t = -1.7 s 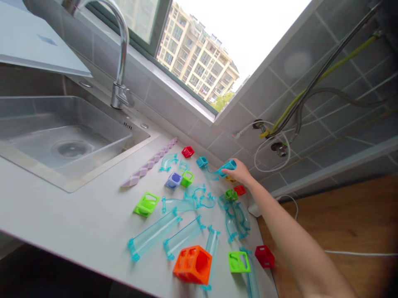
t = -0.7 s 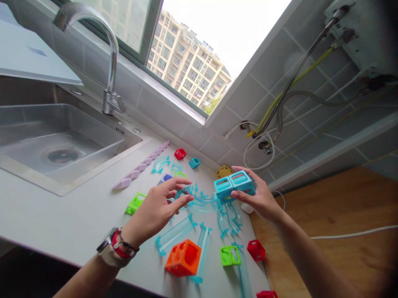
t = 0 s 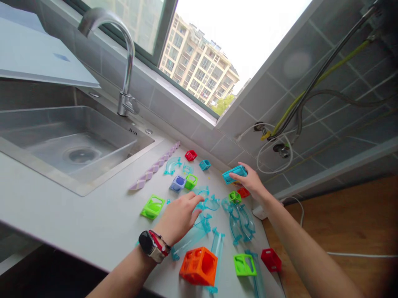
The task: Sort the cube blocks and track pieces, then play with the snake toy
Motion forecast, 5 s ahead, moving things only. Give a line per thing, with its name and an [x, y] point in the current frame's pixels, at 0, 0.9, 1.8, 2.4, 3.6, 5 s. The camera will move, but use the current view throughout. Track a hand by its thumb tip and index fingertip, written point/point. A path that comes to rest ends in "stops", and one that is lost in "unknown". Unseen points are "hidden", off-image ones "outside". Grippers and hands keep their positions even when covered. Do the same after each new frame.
blue double cube block: [235, 174] [212, 207] [204, 206] [207, 212] [207, 224] [216, 202]
blue cube block: [205, 165] [205, 165] [205, 166] [238, 217] [222, 236] [237, 197]
left hand: [201, 210]/[205, 203] [213, 223]/[214, 203] [215, 224]/[206, 206] [220, 229]/[216, 206] [222, 238]/[227, 220] [222, 229]/[215, 190]
right hand: [230, 174]/[237, 163] [209, 225]/[209, 189] [204, 167]/[208, 166] [246, 235]/[246, 208] [227, 253]/[231, 223] [233, 209]/[237, 182]

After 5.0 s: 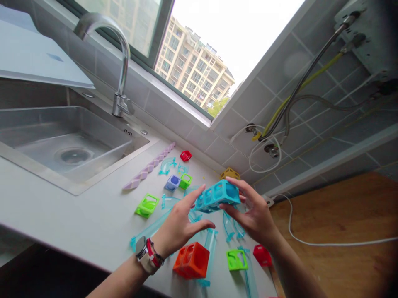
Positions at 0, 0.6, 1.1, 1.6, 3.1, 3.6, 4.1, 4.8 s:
blue double cube block: [208, 199] [209, 165] stops
blue cube block: [228, 193] [217, 158] stops
red cube block: [185, 156] [185, 156] [185, 156] [185, 156] [196, 154] [186, 273] outside hidden
left hand: [214, 224]/[207, 187] [207, 213]/[210, 216] [207, 211]/[209, 218] [198, 207]/[206, 221] [198, 160]/[196, 156] outside/[180, 266] unknown
right hand: [224, 205]/[228, 179] [215, 160]/[217, 153] [215, 157]/[224, 150] [247, 269]/[244, 261] unknown

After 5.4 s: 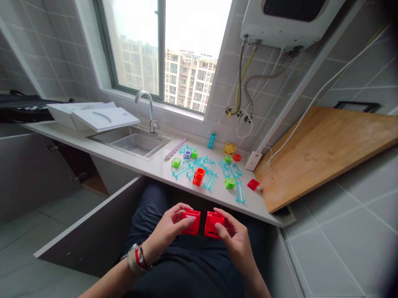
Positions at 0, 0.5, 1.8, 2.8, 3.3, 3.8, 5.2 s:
red cube block: [191, 222] [191, 226] [189, 225] [181, 214] [183, 206] [184, 203] [187, 204]
red cube block: [215, 225] [211, 228] [206, 231] [193, 223] [195, 217] [196, 210] [197, 219]
red cube block: [253, 185] [253, 185] [253, 185] [253, 184] [252, 192] [216, 208] [213, 216]
left hand: [195, 218]/[192, 212] [198, 222]/[196, 217] [198, 227]/[197, 217] [181, 206]/[188, 209] [186, 201]/[189, 204] [189, 200]/[188, 200] [195, 220]/[194, 202]
right hand: [217, 224]/[213, 210] [212, 225]/[208, 212] [201, 243]/[205, 216] [251, 183]/[256, 178] [251, 188]/[253, 186] [220, 205]/[220, 199] [203, 225]/[211, 204]

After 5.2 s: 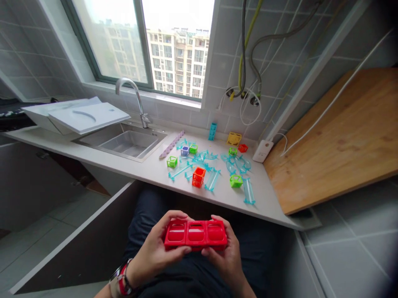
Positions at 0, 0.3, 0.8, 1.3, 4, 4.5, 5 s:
red cube block: [177, 233] [179, 234] [180, 229] [195, 145] [206, 135] stops
red cube block: [197, 234] [190, 235] [193, 229] [198, 138] [207, 129] stops
red cube block: [216, 234] [212, 236] [217, 230] [201, 129] [207, 124] stops
left hand: [190, 248]/[189, 220] [192, 246]/[200, 221] [191, 241]/[203, 222] [199, 144]/[197, 131] [209, 129]/[208, 128] [208, 129]/[204, 125] [190, 163]/[190, 157]
right hand: [203, 252]/[212, 218] [199, 253]/[220, 212] [201, 250]/[213, 207] [230, 206]/[225, 200] unknown

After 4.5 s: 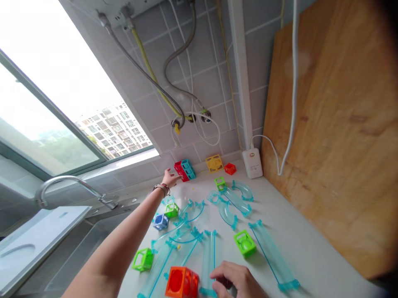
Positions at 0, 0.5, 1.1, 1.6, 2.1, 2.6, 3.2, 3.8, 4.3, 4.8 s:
orange double cube block: [182, 282] [182, 282] [189, 279] [178, 288] outside [167, 264] [180, 252] [179, 246] [185, 279] [184, 283]
orange cube block: [230, 168] [230, 168] [230, 168] [230, 168] [230, 168] [230, 168] [232, 170] [215, 182] [201, 238] [201, 237]
left hand: [181, 173]/[175, 170] outside/[148, 270] outside/[178, 276] outside/[162, 289] outside/[159, 295] outside/[152, 267] [167, 267]/[172, 249] [169, 250]/[176, 227] [176, 281]/[188, 250] [175, 278]/[187, 253]

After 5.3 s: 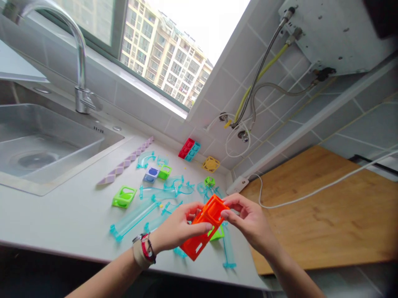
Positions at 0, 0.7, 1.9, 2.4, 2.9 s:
orange double cube block: [198, 236] [200, 216] [197, 160] stops
orange cube block: [215, 211] [217, 212] [203, 152] stops
left hand: [213, 228]/[213, 218] [213, 232]/[210, 207] [204, 243]/[208, 235] [209, 249]/[209, 237] [209, 244]/[209, 235]
right hand: [223, 215]/[223, 209] [213, 227]/[209, 204] [201, 155]/[201, 152] [201, 153]/[202, 149] [200, 154]/[205, 148]

